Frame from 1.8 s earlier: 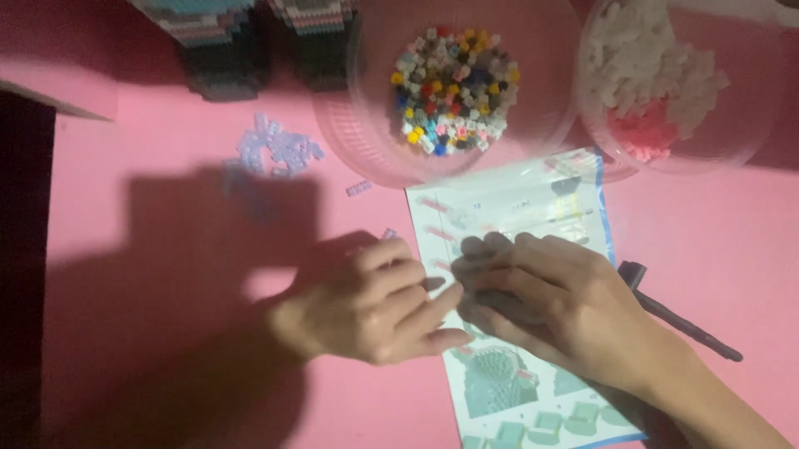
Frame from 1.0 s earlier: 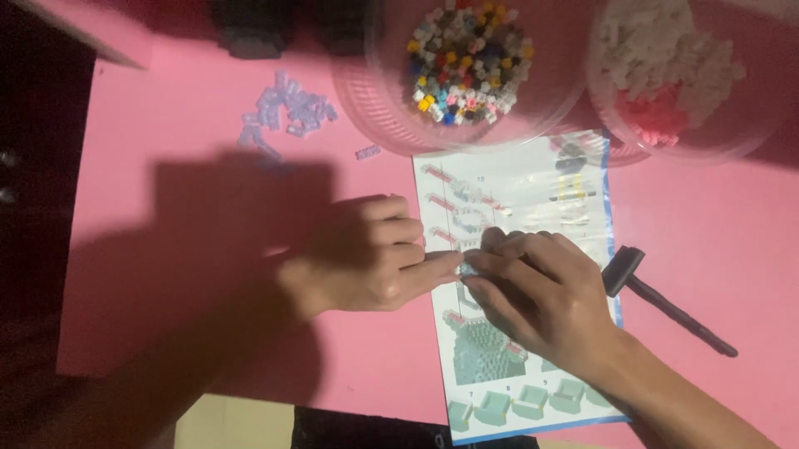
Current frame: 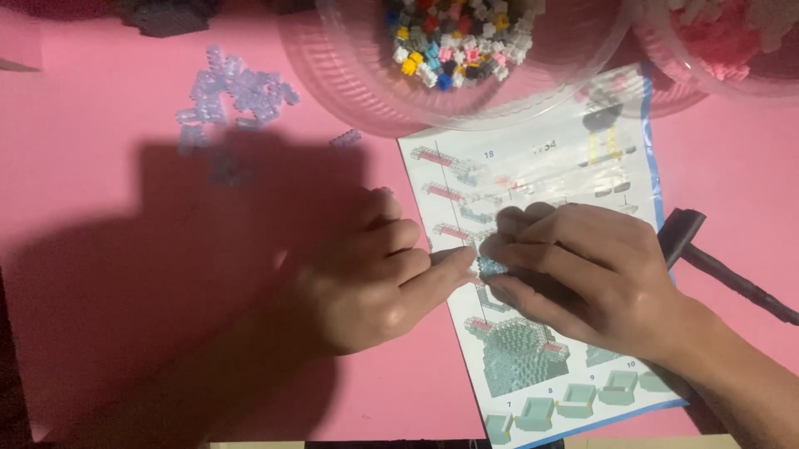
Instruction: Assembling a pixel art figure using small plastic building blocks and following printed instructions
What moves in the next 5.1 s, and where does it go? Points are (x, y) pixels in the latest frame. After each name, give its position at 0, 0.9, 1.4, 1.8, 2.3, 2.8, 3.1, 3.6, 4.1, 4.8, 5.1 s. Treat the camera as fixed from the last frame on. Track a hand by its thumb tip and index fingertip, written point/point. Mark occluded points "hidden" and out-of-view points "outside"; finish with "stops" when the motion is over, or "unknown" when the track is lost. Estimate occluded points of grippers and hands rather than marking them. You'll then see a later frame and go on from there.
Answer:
left hand: (479, 251)/(464, 250) (478, 266)/(473, 247) (475, 254)/(472, 246) (473, 257)/(464, 251) (477, 257)/(462, 252) (474, 252)/(461, 249) (475, 258)/(466, 248) (474, 266)/(466, 251) (472, 282)/(473, 255) (457, 276)/(472, 263) (467, 279)/(476, 259)
right hand: (492, 283)/(504, 257) (488, 278)/(498, 259) (491, 286)/(499, 271) (487, 281)/(497, 272) (485, 278)/(496, 270) (484, 278)/(496, 272) (486, 279)/(493, 269) (484, 277)/(488, 261) (476, 282)/(493, 271) (493, 272)/(516, 265) (485, 282)/(531, 265)

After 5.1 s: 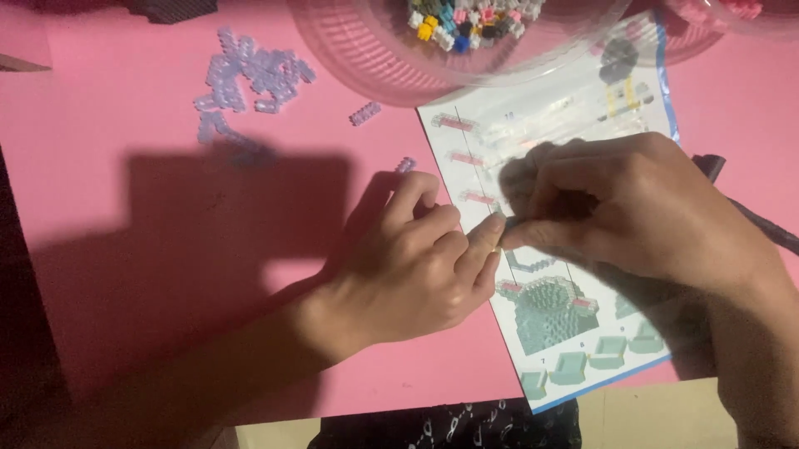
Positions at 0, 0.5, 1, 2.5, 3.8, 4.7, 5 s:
light blue block assembly: (509, 226) (516, 224) (511, 229) (485, 196) (486, 205) stops
short translucent purple brick: (404, 166) (404, 166) (404, 166) (472, 192) (477, 188) hidden hidden
left hand: (497, 239)/(505, 218) (469, 234)/(510, 214) (490, 243)/(495, 216) (419, 172)/(352, 182) (463, 199)/(450, 159) (435, 164)/(442, 196) (424, 178)/(475, 182)
right hand: (513, 242)/(556, 222) (519, 233)/(538, 221) (525, 242)/(535, 211) (505, 207)/(523, 187) (587, 135)/(593, 115) (590, 63)/(611, 60) outside

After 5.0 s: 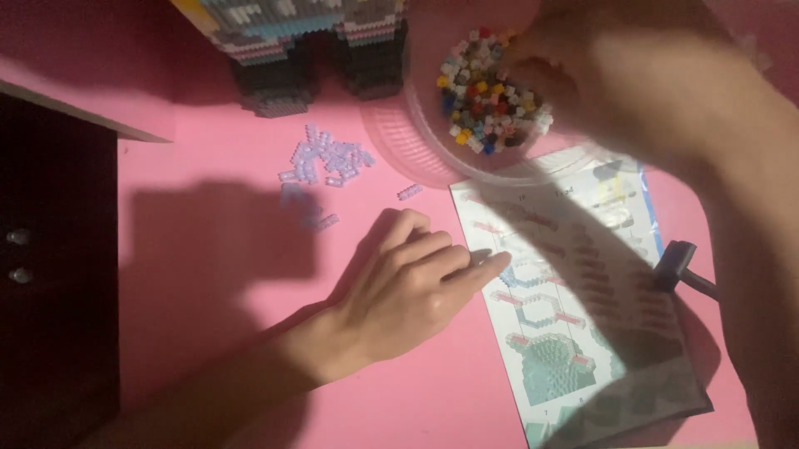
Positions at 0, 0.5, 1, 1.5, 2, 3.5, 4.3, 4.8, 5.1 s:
left hand: (463, 248)/(504, 256) (479, 276)/(497, 252) (480, 275)/(499, 249) (489, 274)/(498, 250) (499, 275)/(495, 253) (505, 265)/(512, 242) (501, 258)/(503, 246) (502, 260)/(502, 248) (500, 265)/(502, 248)
right hand: (532, 63)/(553, 90) (533, 68)/(528, 74) (555, 40)/(580, 80) (586, 71)/(596, 83) (582, 60)/(567, 52) (540, 267)/(528, 255) (537, 272)/(523, 264) stops

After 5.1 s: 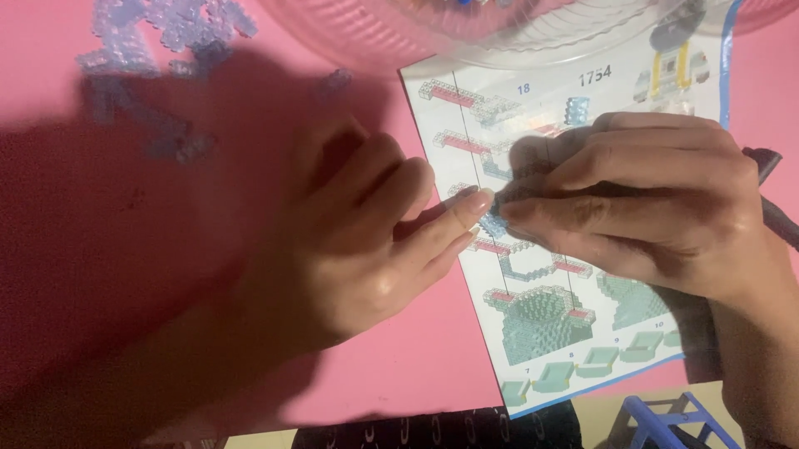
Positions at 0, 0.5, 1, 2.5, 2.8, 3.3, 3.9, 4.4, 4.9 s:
light blue block assembly: (493, 222) (488, 226) (488, 226) (481, 231) stops
left hand: (473, 211)/(476, 191) (477, 198)/(481, 187) (474, 193)/(478, 188) (468, 189)/(477, 190) (472, 201)/(479, 191) (470, 198)/(477, 189) (468, 199)/(475, 189) (474, 189)/(464, 192) (495, 250)/(479, 192)
right hand: (525, 226)/(511, 209) (494, 233)/(504, 214) (504, 233)/(505, 214) (491, 239)/(506, 214) (494, 237)/(511, 213) (506, 229)/(509, 210) (498, 225)/(505, 208) (484, 247)/(503, 215) (517, 250)/(530, 202)

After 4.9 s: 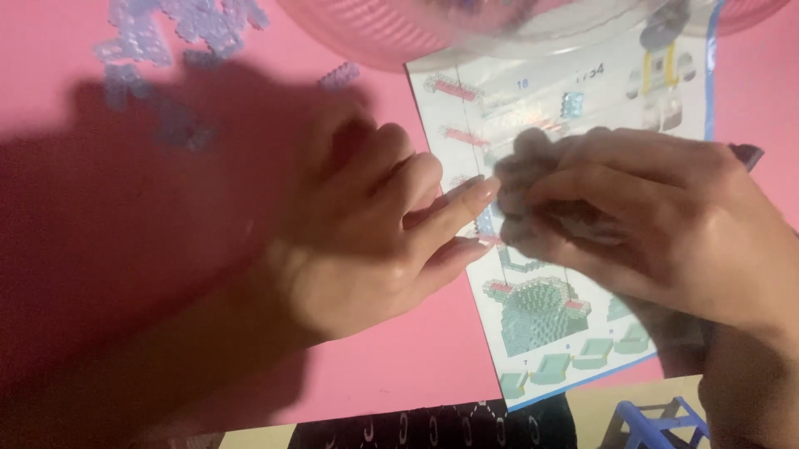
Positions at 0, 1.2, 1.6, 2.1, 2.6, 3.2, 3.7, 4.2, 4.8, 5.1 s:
light blue block assembly: (487, 221) (481, 222) (477, 223) (479, 222) (480, 221) (477, 222) (474, 221) (473, 221) (480, 202) (492, 197)
left hand: (498, 242)/(485, 184) (480, 231)/(474, 184) (486, 231)/(475, 183) (485, 229)/(472, 181) (487, 222)/(472, 183) (485, 216)/(471, 181) (486, 205)/(470, 182) (478, 228)/(472, 185) (472, 198)/(458, 179) (480, 182)/(480, 172)
right hand: (520, 240)/(532, 194) (503, 228)/(493, 211) (502, 234)/(490, 213) (510, 230)/(500, 210) (504, 224)/(502, 212) (498, 223)/(496, 212) (483, 224)/(493, 209) (457, 241)/(496, 216) (496, 206)/(504, 182) (493, 207)/(508, 193)

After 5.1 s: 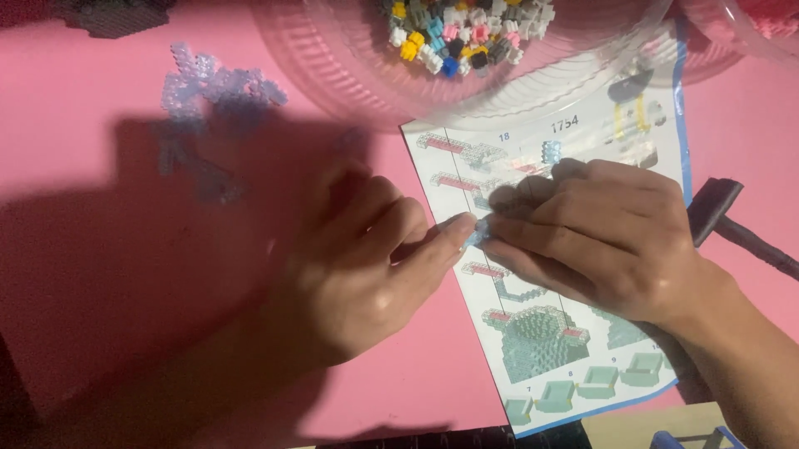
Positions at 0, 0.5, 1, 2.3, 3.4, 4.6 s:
left hand: (469, 219)/(464, 213) (457, 221)/(463, 214) (465, 239)/(446, 221) (475, 261)/(444, 242) (473, 235)/(439, 233) (478, 251)/(439, 232)
right hand: (480, 242)/(493, 229) (491, 249)/(490, 231) (502, 245)/(502, 224) (505, 251)/(516, 227) (493, 264)/(502, 224) (511, 251)/(513, 221)

